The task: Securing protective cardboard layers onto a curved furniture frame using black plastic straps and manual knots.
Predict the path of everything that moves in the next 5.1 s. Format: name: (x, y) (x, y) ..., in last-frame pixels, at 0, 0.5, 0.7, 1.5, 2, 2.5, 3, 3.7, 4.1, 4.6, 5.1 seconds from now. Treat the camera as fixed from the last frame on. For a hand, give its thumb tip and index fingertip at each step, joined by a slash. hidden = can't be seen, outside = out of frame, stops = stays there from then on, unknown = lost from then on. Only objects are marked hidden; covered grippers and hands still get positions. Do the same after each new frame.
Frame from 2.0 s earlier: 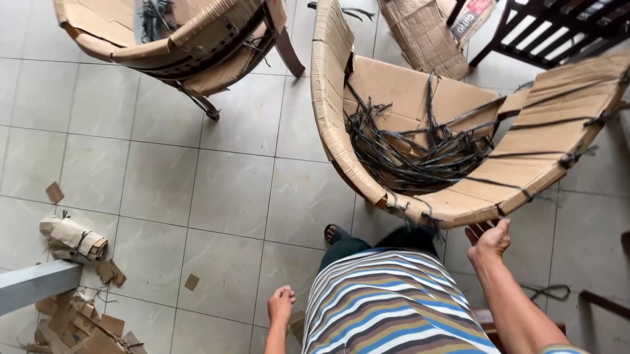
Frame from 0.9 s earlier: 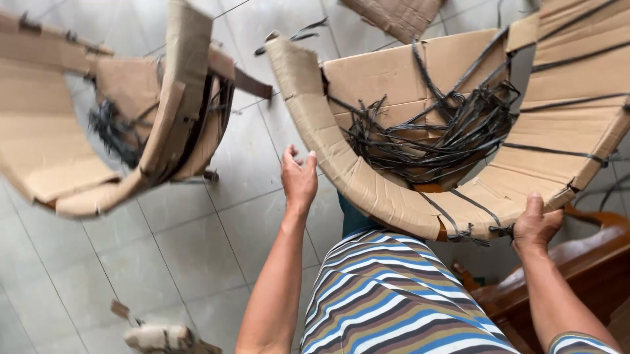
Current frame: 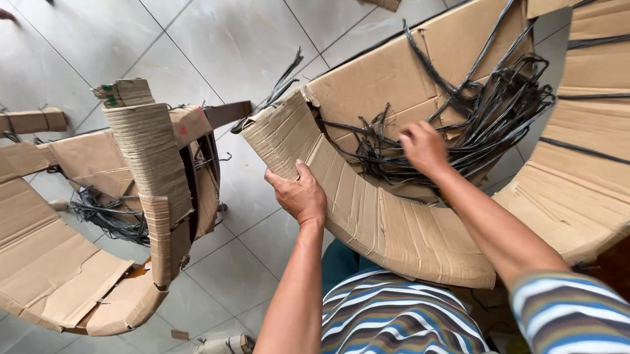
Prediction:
black plastic strap: hidden (383, 111) (378, 101) (316, 209) (317, 205) (372, 186) (327, 125) (322, 120) (314, 133) (271, 184) (268, 190)
left hand: (300, 164)/(269, 165) (301, 164)/(272, 168) (299, 166)/(268, 168) (321, 215)/(323, 205) (264, 149)/(240, 115) (253, 153)/(222, 122) (279, 161)/(284, 155) (284, 152)/(285, 152) (228, 181)/(234, 195) (276, 183)/(275, 163) (272, 181)/(279, 176)
right hand: (401, 137)/(401, 132) (360, 119)/(365, 117) (376, 107)/(379, 105) (316, 215)/(316, 217) (341, 229)/(337, 224) (393, 218)/(387, 209) (341, 126)/(342, 128) (328, 116)/(334, 126) (359, 132)/(360, 146) (274, 205)/(276, 209) (268, 177)/(265, 156)

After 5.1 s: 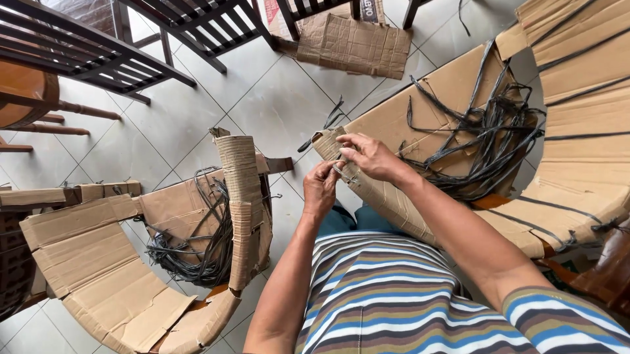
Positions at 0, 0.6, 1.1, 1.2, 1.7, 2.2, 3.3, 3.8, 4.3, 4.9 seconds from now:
black plastic strap: (340, 167) (335, 151) (328, 149) (322, 146) (330, 163) (330, 161) (336, 157) (341, 152) (328, 142) (325, 144)
left hand: (341, 162)/(345, 160) (330, 145)/(334, 149) (325, 147)/(332, 155) (324, 144)/(331, 156) (314, 149)/(315, 147) (325, 160)/(323, 163) (314, 156)/(320, 157) (331, 148)/(331, 151) (329, 146)/(330, 157) (326, 153)/(314, 137)
right hand: (343, 149)/(338, 140) (344, 130)/(340, 136) (328, 161)/(321, 137) (330, 160)/(325, 139) (331, 162)/(340, 167) (334, 148)/(337, 150) (347, 143)/(352, 147) (354, 132)/(356, 141) (323, 136)/(322, 129) (328, 148)/(330, 145)

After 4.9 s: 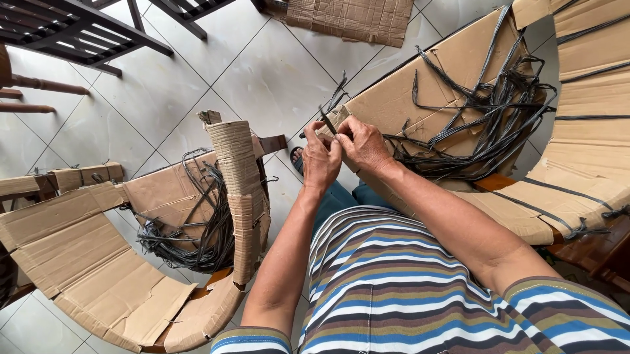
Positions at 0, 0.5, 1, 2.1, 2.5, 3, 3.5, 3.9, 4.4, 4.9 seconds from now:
black plastic strap: (332, 130) (332, 143) (336, 148) (342, 147) (344, 142) stops
black plastic strap: hidden hidden hidden hidden hidden hidden hidden (436, 137) (409, 126) (395, 162)
left hand: (336, 142)/(323, 125) (333, 150)/(325, 136) (338, 152)/(335, 147) (329, 163)/(330, 162) (353, 165)/(356, 159) (382, 148)/(380, 152) (386, 141)/(383, 147) (387, 136)/(383, 141) (385, 144)/(388, 140) (364, 212)/(361, 211)
right hand: (338, 136)/(340, 132) (337, 146)/(337, 145) (339, 144)/(340, 146) (352, 132)/(356, 135) (384, 145)/(380, 144) (427, 173)/(424, 171) (435, 127)/(433, 123) (439, 118)/(438, 110) (416, 142)/(410, 133) (399, 167)/(392, 169)

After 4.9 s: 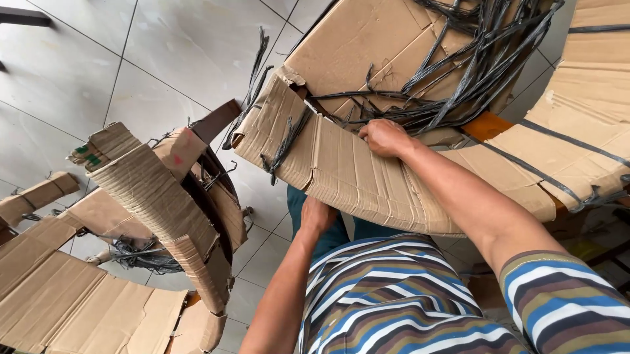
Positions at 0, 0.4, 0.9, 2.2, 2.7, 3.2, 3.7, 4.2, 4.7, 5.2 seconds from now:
black plastic strap: (360, 130) (357, 127) (362, 126) (341, 235) (321, 245) (328, 226) (323, 223) (331, 226) (347, 221) (331, 225)
left hand: (330, 209)/(327, 208) (342, 200)/(340, 204) (332, 203)/(333, 213) (340, 236)/(341, 226) (331, 236)/(332, 232) (333, 224)/(334, 218) (325, 216)/(334, 218) (338, 220)/(343, 225) (339, 219)/(342, 217) (327, 220)/(333, 224)
right hand: (366, 136)/(359, 138) (361, 136)/(358, 142) (365, 125)/(363, 126) (346, 262)/(352, 261) (332, 252)/(324, 241) (341, 224)/(347, 223) (339, 237)/(336, 231) (341, 234)/(352, 226) (354, 221)/(359, 216) (338, 233)/(329, 224)

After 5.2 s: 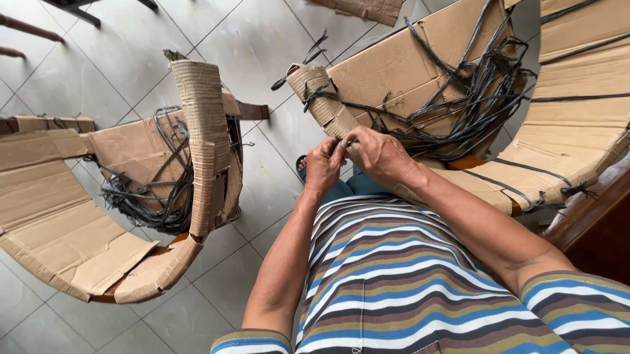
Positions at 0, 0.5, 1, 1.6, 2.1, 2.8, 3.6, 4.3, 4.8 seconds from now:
left hand: (345, 140)/(347, 150) (339, 136)/(345, 147) (334, 132)/(336, 136) (357, 160)/(347, 160) (344, 159)/(339, 168) (359, 146)/(356, 142) (350, 140)/(353, 142) (352, 153)/(341, 134) (348, 154)/(342, 134)
right hand: (353, 145)/(347, 140) (349, 154)/(345, 145) (352, 153)/(351, 152) (355, 152)/(355, 158) (372, 135)/(375, 139) (356, 144)/(360, 148) (355, 144)/(355, 145) (356, 142)/(351, 141) (353, 147)/(354, 148)

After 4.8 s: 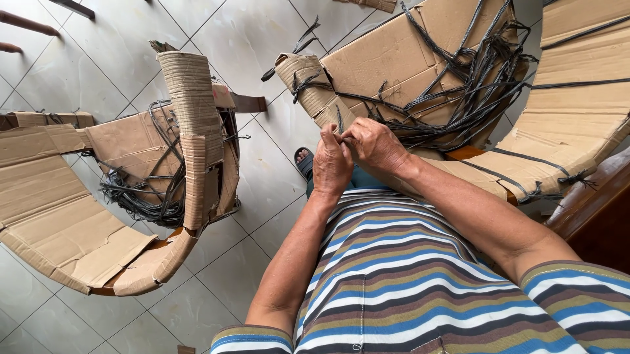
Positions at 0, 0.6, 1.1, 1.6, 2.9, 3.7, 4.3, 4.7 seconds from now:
black plastic strap: (341, 129) (347, 145) (346, 142) (351, 133) stops
black plastic strap: hidden hidden hidden hidden (395, 104) (441, 72) (321, 202) (336, 170)
left hand: (341, 146)/(335, 125) (353, 150)/(343, 142) (344, 146)/(340, 151) (341, 144)/(333, 137) (359, 102)/(359, 100) (358, 102)/(359, 101) (329, 159)/(338, 166) (326, 208)/(324, 218)
right hand: (345, 139)/(347, 139) (347, 139)/(348, 145) (344, 134)/(347, 137) (372, 128)/(373, 133) (389, 108)/(390, 107) (447, 66)/(445, 69) (316, 227)/(314, 225) (343, 181)/(318, 172)

